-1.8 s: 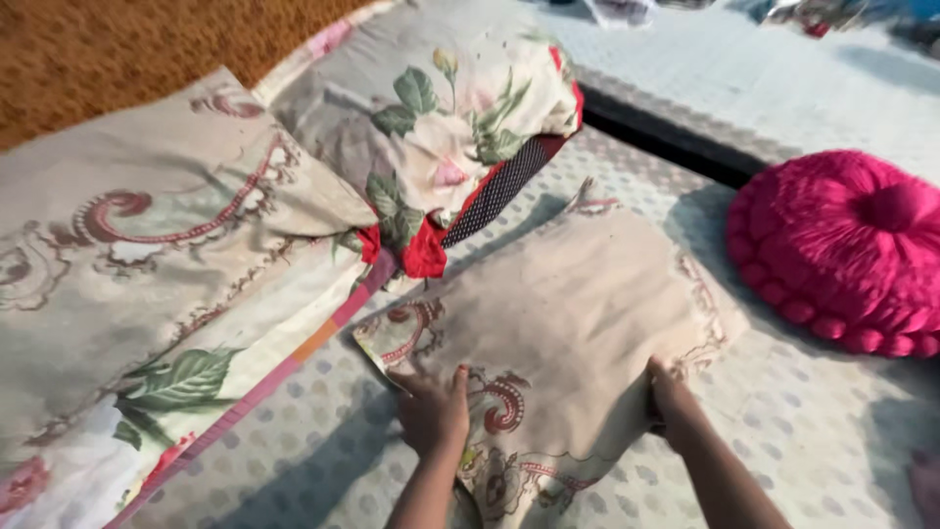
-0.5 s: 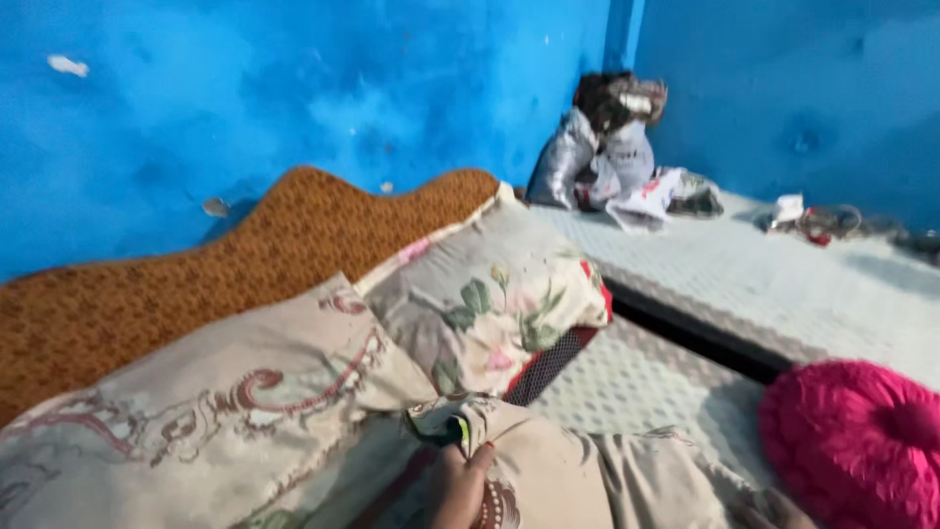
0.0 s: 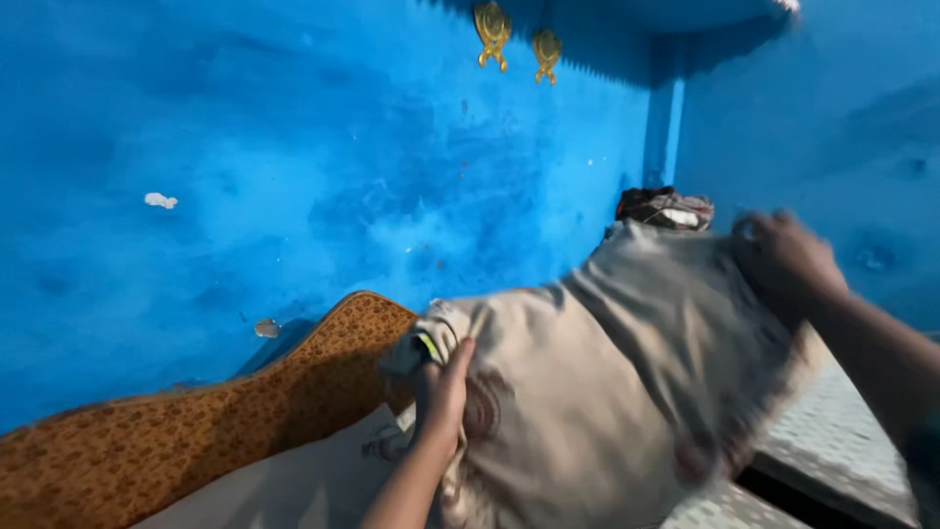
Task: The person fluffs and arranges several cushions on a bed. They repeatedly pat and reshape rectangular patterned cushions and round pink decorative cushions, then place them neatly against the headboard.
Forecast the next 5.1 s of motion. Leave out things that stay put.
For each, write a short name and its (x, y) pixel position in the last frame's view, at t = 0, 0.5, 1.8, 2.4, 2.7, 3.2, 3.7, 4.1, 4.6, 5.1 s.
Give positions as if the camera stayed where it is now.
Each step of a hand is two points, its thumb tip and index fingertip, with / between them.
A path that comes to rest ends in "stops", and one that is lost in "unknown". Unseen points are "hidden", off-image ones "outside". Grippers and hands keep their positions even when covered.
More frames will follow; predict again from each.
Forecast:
beige paisley pillow: (602, 382) (526, 391) (538, 394) stops
left hand: (466, 343)/(458, 373) (445, 448)/(427, 434) outside outside outside outside outside outside outside outside
right hand: (730, 247)/(744, 230) (581, 420)/(569, 396) outside outside outside outside outside outside outside outside

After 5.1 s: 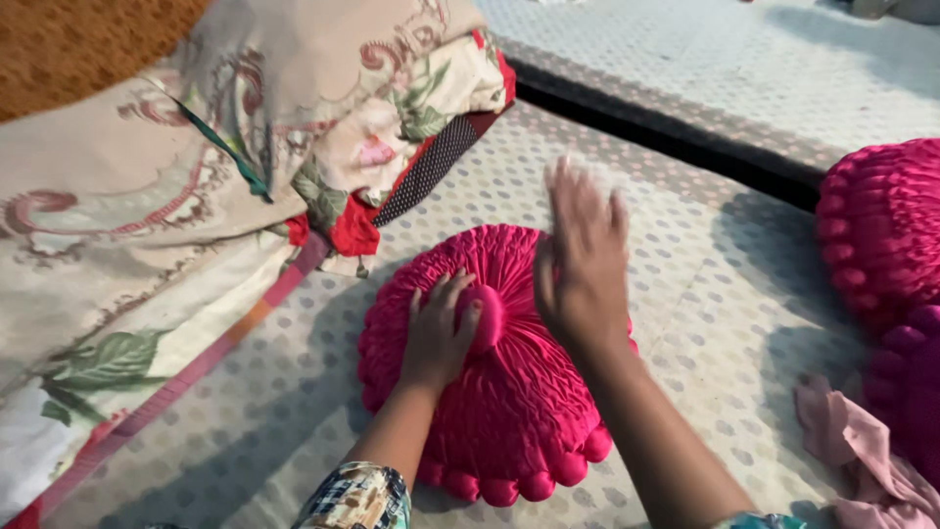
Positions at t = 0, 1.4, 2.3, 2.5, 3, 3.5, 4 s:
round pink cushion: (492, 360) (499, 390) (502, 319) (464, 254) (485, 324) (486, 312) (485, 348)
left hand: (479, 305)/(473, 276) (450, 317)/(438, 277) (356, 292)/(356, 318) (290, 252)/(349, 267) (451, 342)/(441, 307) (469, 321)/(448, 278) (481, 284)/(462, 261)
right hand: (542, 256)/(556, 204) (553, 317)/(565, 285) (584, 249)/(593, 240) (494, 295)/(504, 256) (438, 367)/(426, 337) (554, 318)/(584, 287) (473, 393)/(499, 403)

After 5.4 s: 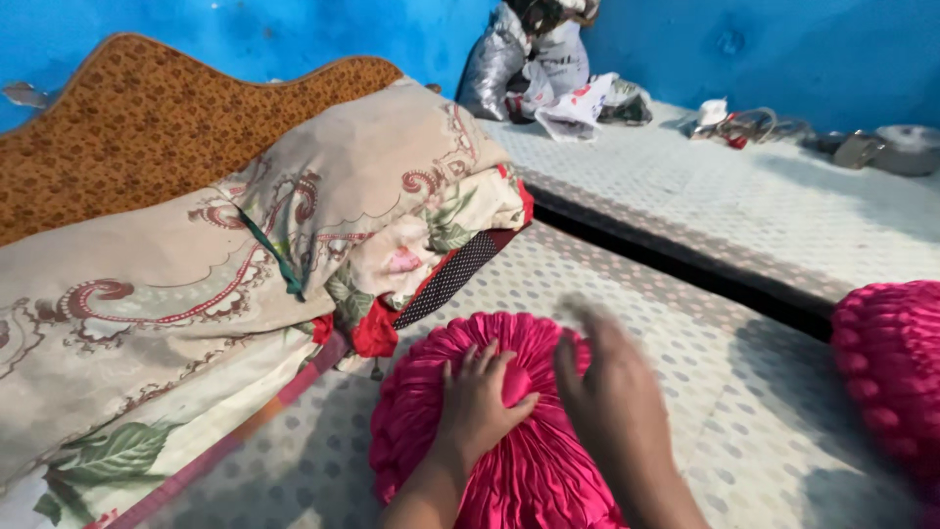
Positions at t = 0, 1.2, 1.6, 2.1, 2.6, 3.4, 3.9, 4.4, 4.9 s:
round pink cushion: (499, 426) (515, 422) (509, 434) (506, 435) (488, 435) (502, 448) (511, 444) (474, 413) (505, 348)
left hand: (531, 400)/(506, 349) (522, 385)/(523, 352) (542, 365)/(533, 347) (532, 383)/(533, 366) (519, 378)/(515, 362) (508, 397)/(500, 362) (466, 367)/(475, 367) (321, 353)/(333, 359) (336, 285)/(348, 268)
right hand: (571, 362)/(579, 330) (574, 378)/(584, 336) (635, 488)/(644, 464) (549, 355)/(552, 323) (599, 451)/(603, 455) (602, 420)/(611, 410) (655, 446)/(642, 460) (595, 390)/(575, 360) (691, 298)/(691, 251)

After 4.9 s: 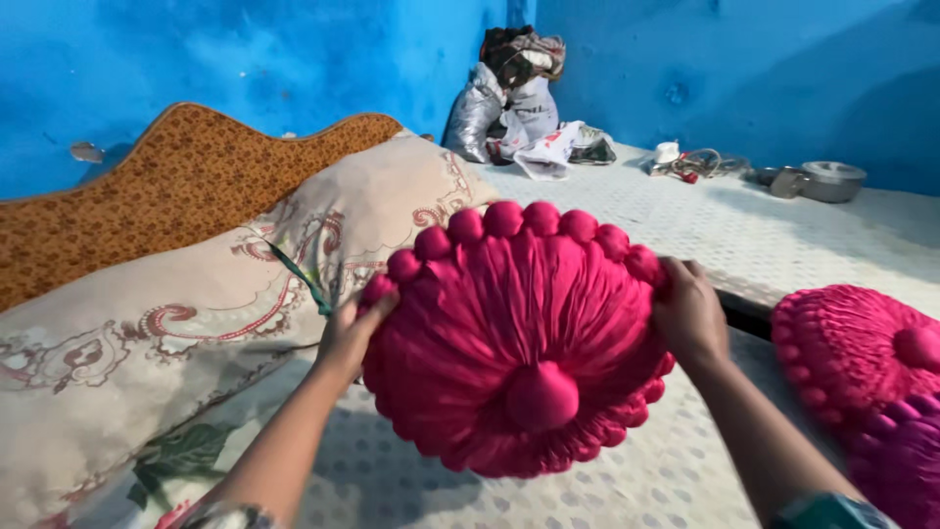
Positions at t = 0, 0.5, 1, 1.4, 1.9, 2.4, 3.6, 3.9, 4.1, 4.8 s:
round pink cushion: (517, 341) (511, 428) (593, 400) (520, 286) (351, 212) (129, 149) (27, 217) (27, 218) (40, 224) (45, 231)
left hand: (387, 294)/(390, 284) (514, 319)/(502, 286) (436, 333)/(435, 301) (333, 246)/(345, 240) (124, 102)/(148, 154) outside (81, 239)/outside (85, 251)/(0, 206) (91, 257)/(13, 215) (80, 310)/(82, 281)
right hand: (656, 298)/(654, 263) (620, 356)/(592, 285) (683, 284)/(683, 230) (692, 192)/(691, 154) (497, 147)/(502, 145) (280, 92)/(287, 72) (111, 243)/(126, 199) (103, 258)/(117, 207) (106, 264)/(122, 217) (145, 275)/(146, 256)

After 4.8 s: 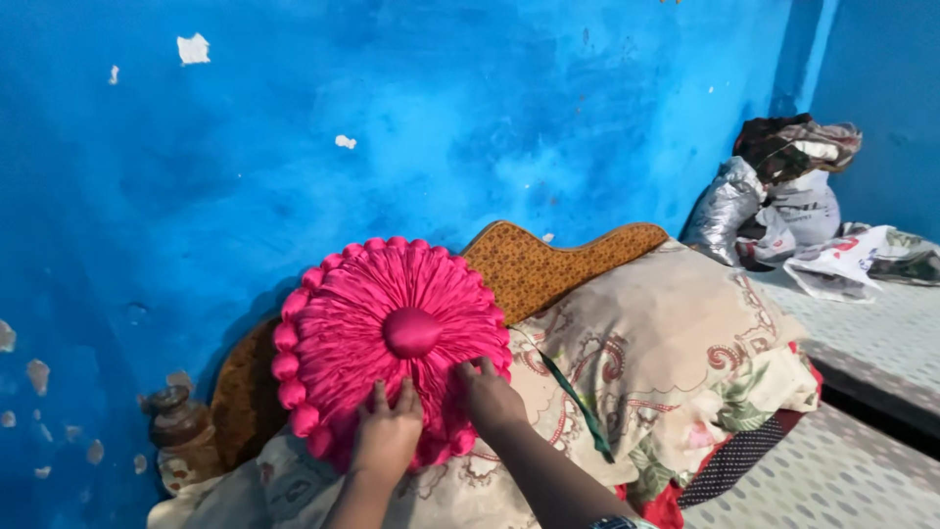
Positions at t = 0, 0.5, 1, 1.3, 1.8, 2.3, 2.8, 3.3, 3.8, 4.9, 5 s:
round pink cushion: (394, 345) (472, 427) (549, 492) (535, 503) (541, 495) (573, 525) outside outside outside outside (604, 526)
left hand: (406, 418)/(409, 390) (477, 490)/(471, 422) outside/(574, 516) outside/(567, 495) outside/(572, 482) outside outside outside outside outside outside
right hand: (458, 395)/(456, 374) (589, 479)/(572, 463) outside/(617, 505) outside/(615, 495) outside/(622, 498) outside outside outside outside outside outside

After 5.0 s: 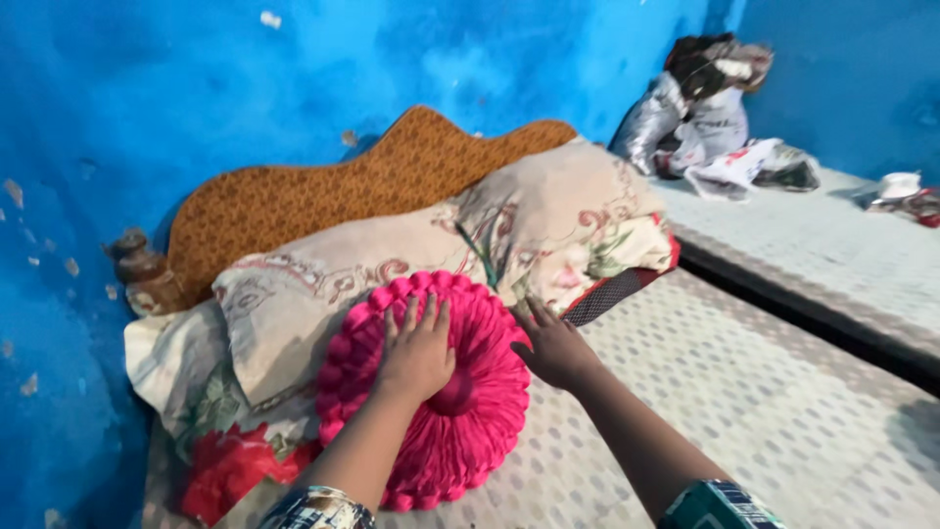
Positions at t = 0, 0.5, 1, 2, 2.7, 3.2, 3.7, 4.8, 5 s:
round pink cushion: hidden outside outside outside outside outside outside (811, 381) (763, 394)
left hand: (451, 350)/(441, 298) (578, 302)/(575, 235) (629, 288)/(630, 207) (766, 313)/(776, 262) (803, 392)/(814, 352) (769, 394)/(776, 357) (725, 392)/(730, 354) (639, 368)/(636, 339) (593, 355)/(582, 330)
right hand: (511, 348)/(516, 307) (665, 296)/(674, 240) (722, 251)/(744, 182) (856, 330)/(875, 285) outside outside outside (699, 434)/(692, 401) (641, 439)/(634, 402)

